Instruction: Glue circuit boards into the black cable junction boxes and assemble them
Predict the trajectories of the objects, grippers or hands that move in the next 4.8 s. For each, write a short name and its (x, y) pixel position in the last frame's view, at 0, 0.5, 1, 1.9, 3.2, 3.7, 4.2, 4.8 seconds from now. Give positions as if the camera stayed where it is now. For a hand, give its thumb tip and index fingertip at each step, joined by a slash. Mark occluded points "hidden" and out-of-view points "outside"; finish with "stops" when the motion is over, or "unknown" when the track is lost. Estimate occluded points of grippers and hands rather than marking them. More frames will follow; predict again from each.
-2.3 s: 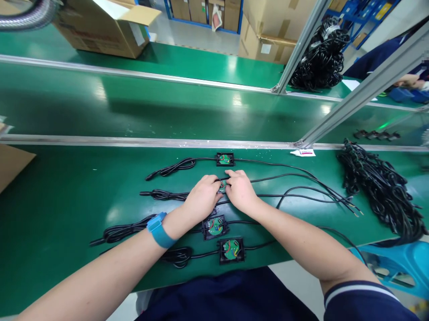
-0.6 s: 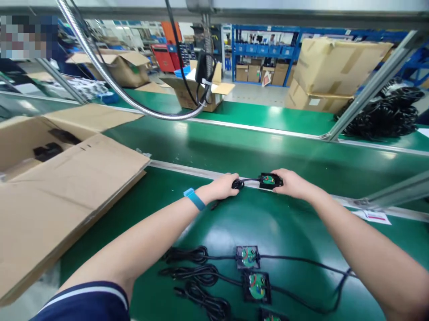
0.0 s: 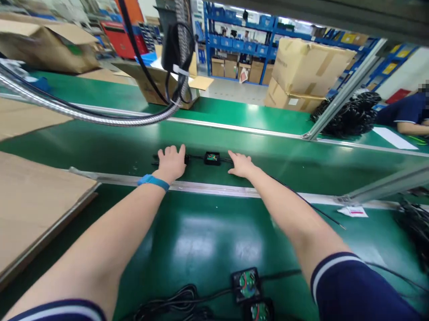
black junction box with cable: (212, 158) (209, 162) (173, 157) stops
black junction box with cable: (212, 160) (208, 162) (174, 158) (174, 158) (174, 158) (174, 158) (174, 158) hidden
bunch of black junction boxes with cables: (251, 296) (251, 296) (262, 313) (252, 293) (230, 161) (233, 164) (238, 170) (238, 170)
left hand: (187, 164)/(186, 149) (225, 286)/(219, 255) outside outside/(211, 315) (199, 167)/(206, 158) (210, 171)/(207, 173) (214, 277)/(216, 265) unknown
right hand: (233, 172)/(232, 156) (283, 174)/(279, 171) outside outside/(256, 295) (238, 167)/(234, 159) (279, 191)/(277, 191) (293, 229)/(286, 221) outside

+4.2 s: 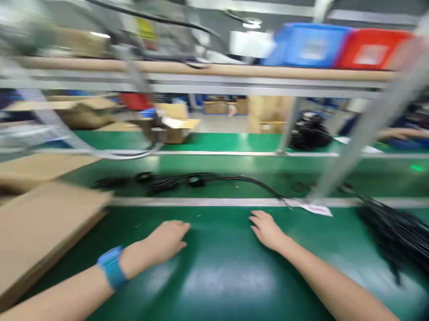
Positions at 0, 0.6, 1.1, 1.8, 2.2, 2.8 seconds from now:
white wrapped packet of housings: hidden outside outside outside (158, 277) (199, 264)
long white plastic wrapper: hidden hidden outside outside outside (21, 269)
left hand: (172, 263)/(175, 255) outside outside outside outside (145, 247)/(155, 238)
right hand: (250, 225)/(246, 220) (17, 236)/(31, 235) outside outside (177, 252)/(191, 254) (218, 268)/(215, 267)

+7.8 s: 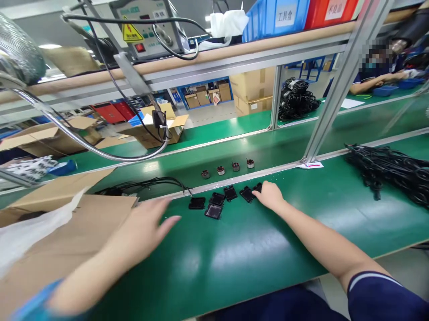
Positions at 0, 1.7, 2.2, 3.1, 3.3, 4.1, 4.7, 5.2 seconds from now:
bundle of cables with circuit boards: hidden (383, 157) outside (304, 188) (297, 193) (316, 190) (352, 198) (348, 190)
black plastic housing shell: (258, 189) (251, 205) (250, 202) (248, 194) stops
right hand: (254, 190)/(262, 188) (369, 155)/(375, 152) outside (315, 198)/(318, 203) (308, 214)/(310, 212) (337, 210)/(343, 213) (358, 223)/(369, 224) (381, 208)/(384, 213)

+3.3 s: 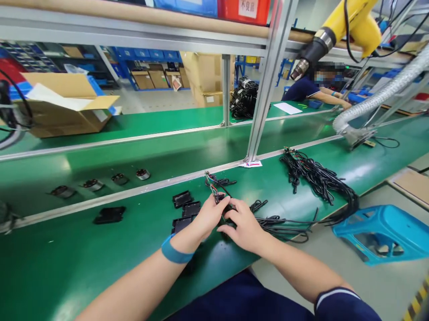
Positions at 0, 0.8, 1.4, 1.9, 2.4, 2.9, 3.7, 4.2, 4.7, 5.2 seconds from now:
bundle of cables with circuit boards: (220, 198) (232, 196) (260, 202) (255, 196) (263, 145) (157, 253) (163, 267) (148, 274) (155, 276) (154, 275)
left hand: (233, 195)/(230, 195) (240, 199)/(242, 192) (279, 210)/(280, 202) (278, 222)/(276, 213) (213, 156)/(219, 165) (101, 255)/(135, 226) (87, 309)/(107, 299) (126, 307)/(130, 303) (163, 305)/(163, 311) outside/(157, 316)
right hand: (225, 220)/(228, 217) (247, 215)/(252, 216) (267, 222)/(273, 223) (274, 211)/(279, 214) (311, 192)/(302, 170) (253, 204)/(246, 203) (211, 230)/(207, 229) (206, 282)/(210, 276) outside (166, 299)/(158, 283)

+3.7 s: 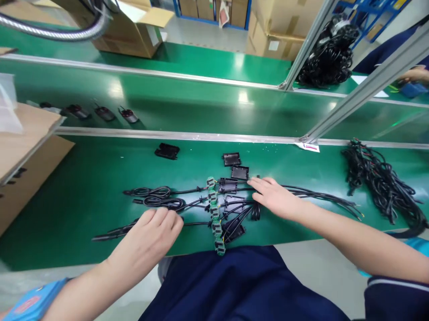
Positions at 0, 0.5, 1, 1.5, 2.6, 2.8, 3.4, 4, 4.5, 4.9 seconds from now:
black cable with round circuit board: (211, 183) (211, 183) (211, 183) (211, 183) (210, 181) (210, 174) (229, 153) stops
black cable with round circuit board: hidden hidden hidden hidden (214, 194) (214, 194) (214, 194) (215, 195) (226, 173) (243, 187)
left hand: (163, 224)/(173, 221) (189, 234)/(189, 231) (224, 247)/(215, 248) (212, 270)/(216, 252) (216, 185)/(204, 183) (218, 176)/(206, 174) (229, 156)/(222, 151) (219, 195)/(210, 195) (232, 172)/(221, 171) (212, 190)/(206, 174)
right hand: (261, 200)/(256, 197) (275, 250)/(272, 244) outside (219, 241)/(214, 226) (251, 185)/(251, 187) (257, 179)/(257, 182) (307, 164)/(311, 162) (243, 189)/(244, 190) (275, 171)/(273, 174) (296, 170)/(297, 172)

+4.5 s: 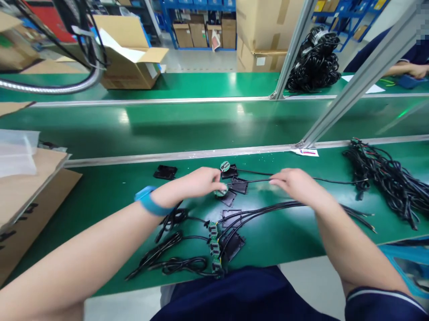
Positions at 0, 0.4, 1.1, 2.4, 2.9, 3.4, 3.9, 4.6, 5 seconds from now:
black cable with round circuit board: (221, 190) (243, 201) (240, 186) stops
black cable with round circuit board: (213, 229) (213, 229) (213, 229) (227, 196) stops
black cable with round circuit board: (214, 246) (214, 246) (214, 246) (214, 246) (223, 240) (235, 215) (235, 221) stops
black cable with round circuit board: (217, 266) (217, 266) (217, 266) (217, 266) (217, 266) (217, 266) (219, 245) (234, 241) (234, 241)
left hand: (227, 189)/(216, 189) (210, 208)/(202, 192) (198, 185)/(201, 185) (225, 208)/(220, 205) (222, 243)/(214, 247) (238, 215)/(234, 212) (229, 270)/(216, 276) (201, 250)/(208, 244) (198, 250)/(212, 244)
right hand: (272, 183)/(271, 185) (296, 178)/(298, 180) (241, 181)/(241, 182) (277, 200)/(278, 194) (234, 248)/(234, 238) (238, 244)/(239, 240) (240, 244)/(239, 241) (326, 223)/(317, 218) (379, 202)/(376, 198)

